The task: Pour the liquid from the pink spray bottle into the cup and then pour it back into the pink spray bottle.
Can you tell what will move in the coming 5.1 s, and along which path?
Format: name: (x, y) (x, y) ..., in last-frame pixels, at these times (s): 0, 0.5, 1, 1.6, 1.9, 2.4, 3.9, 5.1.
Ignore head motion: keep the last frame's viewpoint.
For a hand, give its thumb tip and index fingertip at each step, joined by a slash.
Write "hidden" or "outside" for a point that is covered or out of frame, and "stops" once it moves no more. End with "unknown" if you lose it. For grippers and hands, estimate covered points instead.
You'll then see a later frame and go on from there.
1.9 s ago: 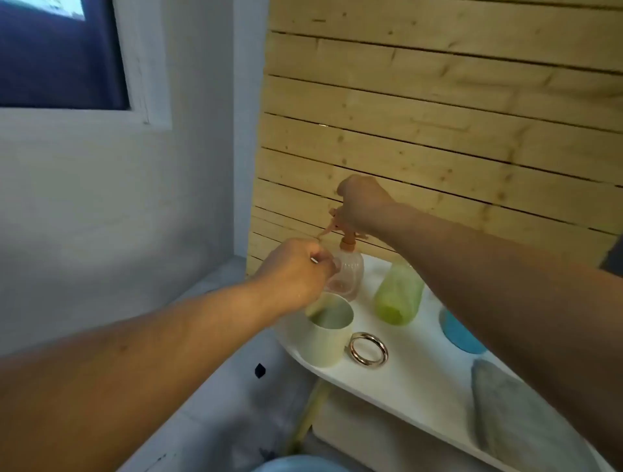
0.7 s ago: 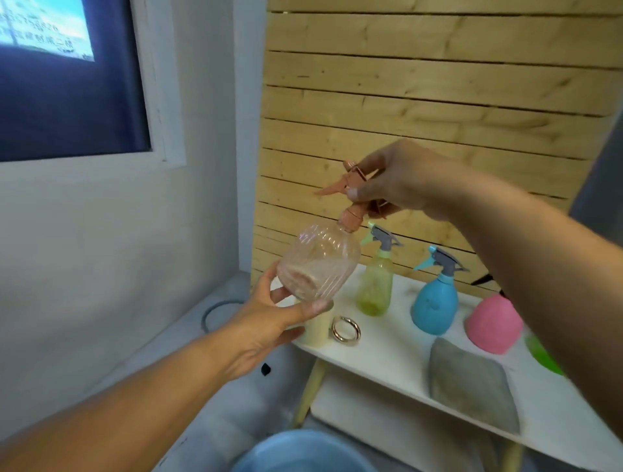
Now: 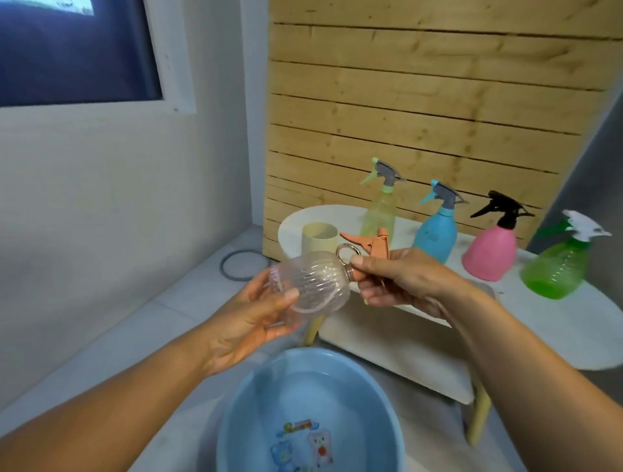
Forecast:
clear pink ribbed bottle: (310, 284) (312, 303) (312, 303) (295, 303) (279, 283) (303, 282) (286, 278) (278, 392)
orange spray head with tube: (374, 251) (371, 269) (380, 269) (420, 241) (432, 235) (432, 268) hidden (417, 277)
cream cup with metal ring handle: (319, 241) (319, 241) (319, 241) (319, 241) (319, 241) (319, 241) (318, 241) (321, 404)
left hand: (300, 298)/(297, 270) (288, 285)/(307, 293) (287, 278)/(307, 306) (271, 278)/(286, 306) (255, 267)/(271, 283) (270, 269)/(305, 289) (294, 303)/(296, 289) (292, 430)/(273, 381)
right hand: (351, 263)/(352, 278) (352, 278)/(353, 295) (364, 288)/(354, 280) (407, 248)/(402, 255) (425, 238)/(419, 244) (433, 261)/(424, 278) (347, 233)/(345, 250) (340, 399)/(342, 411)

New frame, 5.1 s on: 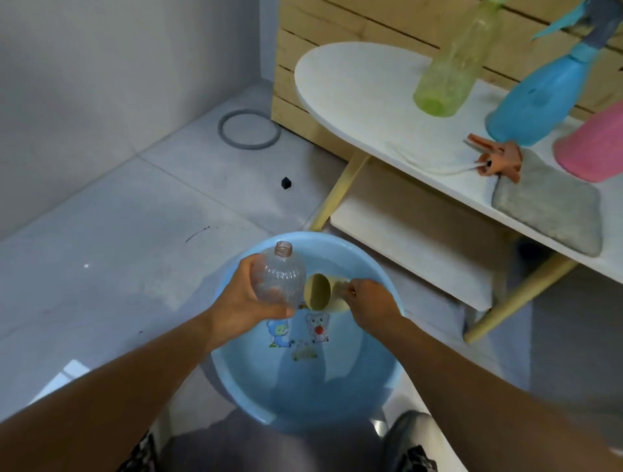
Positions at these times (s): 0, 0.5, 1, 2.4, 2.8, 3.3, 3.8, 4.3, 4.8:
clear pink ribbed bottle: (279, 277) (277, 281) (274, 255) (299, 208) (291, 211) (284, 216) (285, 218) stops
cream cup with metal ring handle: (326, 293) (328, 310) (319, 301) (371, 151) (353, 161) (334, 160) (332, 157) (339, 159) (337, 157)
left hand: (292, 317)/(274, 265) (287, 315)/(267, 254) (274, 293)/(268, 218) (295, 257)/(296, 165) (289, 260)/(286, 167) (284, 267)/(279, 176) (284, 268)/(278, 175) (287, 269)/(282, 178) (287, 272)/(283, 182)
right hand: (348, 291)/(348, 302) (345, 320)/(340, 311) (347, 297)/(362, 310) (419, 141)/(440, 169) (405, 149)/(435, 172) (391, 145)/(433, 168) (389, 139)/(407, 156) (393, 139)/(434, 164) (394, 135)/(428, 159)

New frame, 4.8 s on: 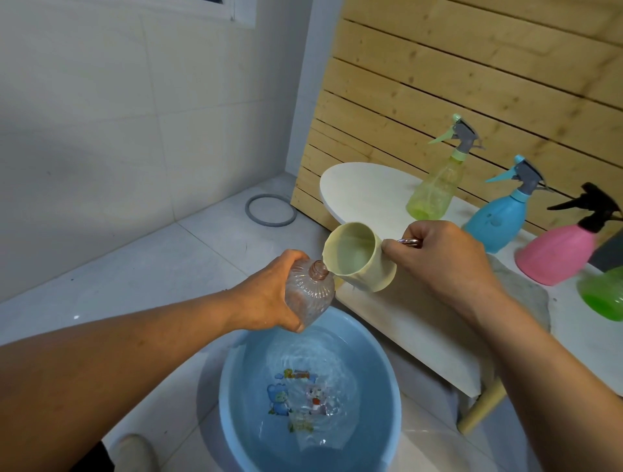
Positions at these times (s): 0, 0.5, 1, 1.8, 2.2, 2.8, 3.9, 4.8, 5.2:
cream cup with metal ring handle: (358, 257) (359, 255) (361, 254) (362, 252) (361, 250) (362, 247) (362, 243) stops
right hand: (390, 241)/(411, 258) (392, 240)/(411, 257) (392, 237)/(414, 255) (392, 234)/(412, 253) (392, 233)/(413, 252) (396, 232)/(419, 249) (392, 230)/(417, 246) (385, 230)/(409, 245) (382, 227)/(407, 243)

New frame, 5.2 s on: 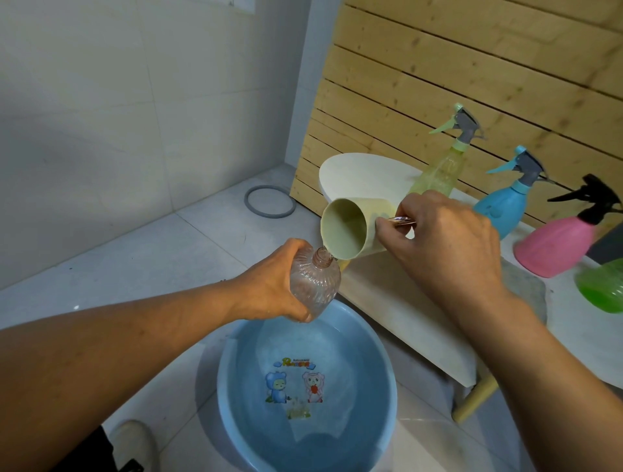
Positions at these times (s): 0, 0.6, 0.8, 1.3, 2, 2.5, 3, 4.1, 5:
clear pink ribbed bottle: (315, 278) (317, 279) (316, 279) (318, 279) (320, 277) (319, 271) (317, 271) (308, 265) (304, 267)
cream cup with metal ring handle: (356, 228) (356, 225) (356, 225) (356, 221) (355, 213) (357, 251) (326, 334) (315, 349) (370, 239)
left hand: (315, 320)/(315, 250) (316, 322)/(317, 251) (317, 322)/(316, 252) (319, 321)/(318, 250) (325, 317)/(319, 243) (327, 310)/(319, 237) (326, 310)/(318, 242) (320, 302)/(308, 236) (319, 303)/(304, 233)
right hand: (380, 215)/(405, 231) (380, 215)/(403, 227) (381, 214)/(404, 227) (381, 215)/(405, 227) (379, 214)/(400, 223) (388, 248)/(388, 273) (345, 328)/(349, 343) (335, 353)/(346, 362) (407, 240)/(427, 256)

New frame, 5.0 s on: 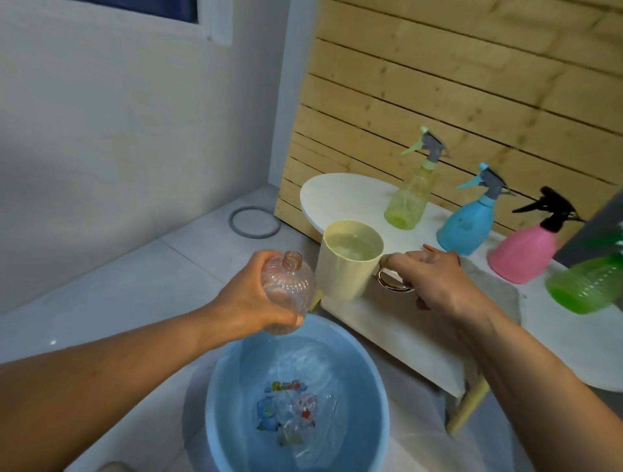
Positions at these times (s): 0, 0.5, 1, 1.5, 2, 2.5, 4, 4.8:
clear pink ribbed bottle: (287, 289) (292, 293) (291, 293) (291, 294) (291, 294) (293, 295) (294, 297) (294, 300)
cream cup with metal ring handle: (349, 259) (335, 251) (331, 255) (330, 255) stops
left hand: (303, 324)/(286, 256) (302, 332)/(290, 263) (303, 331)/(289, 261) (303, 332)/(288, 261) (303, 332)/(288, 261) (305, 334)/(290, 262) (306, 337)/(292, 265) (306, 339)/(293, 267)
right hand: (383, 258)/(403, 272) (366, 246)/(388, 265) (363, 247)/(385, 265) (364, 247)/(385, 266) (365, 246)/(385, 266) (367, 244)/(388, 263) stops

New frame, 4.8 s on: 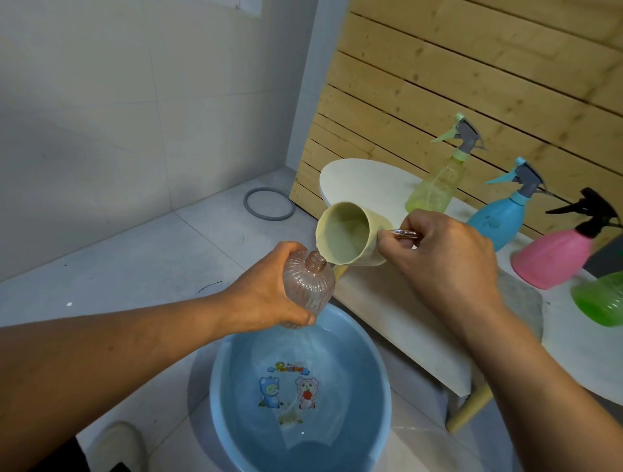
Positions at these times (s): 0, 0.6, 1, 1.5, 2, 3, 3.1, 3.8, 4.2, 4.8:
cream cup with metal ring handle: (352, 235) (352, 234) (352, 234) (353, 230) (354, 229) (351, 219) (352, 219) (355, 230) (329, 331) (319, 357)
right hand: (389, 230)/(413, 252) (386, 229)/(411, 251) (386, 229)/(410, 251) (385, 227)/(407, 248) (383, 227)/(406, 246) (379, 225)/(402, 240) (380, 224)/(402, 240) (384, 232)/(392, 264) (343, 323)/(347, 338) (333, 363)/(328, 359)

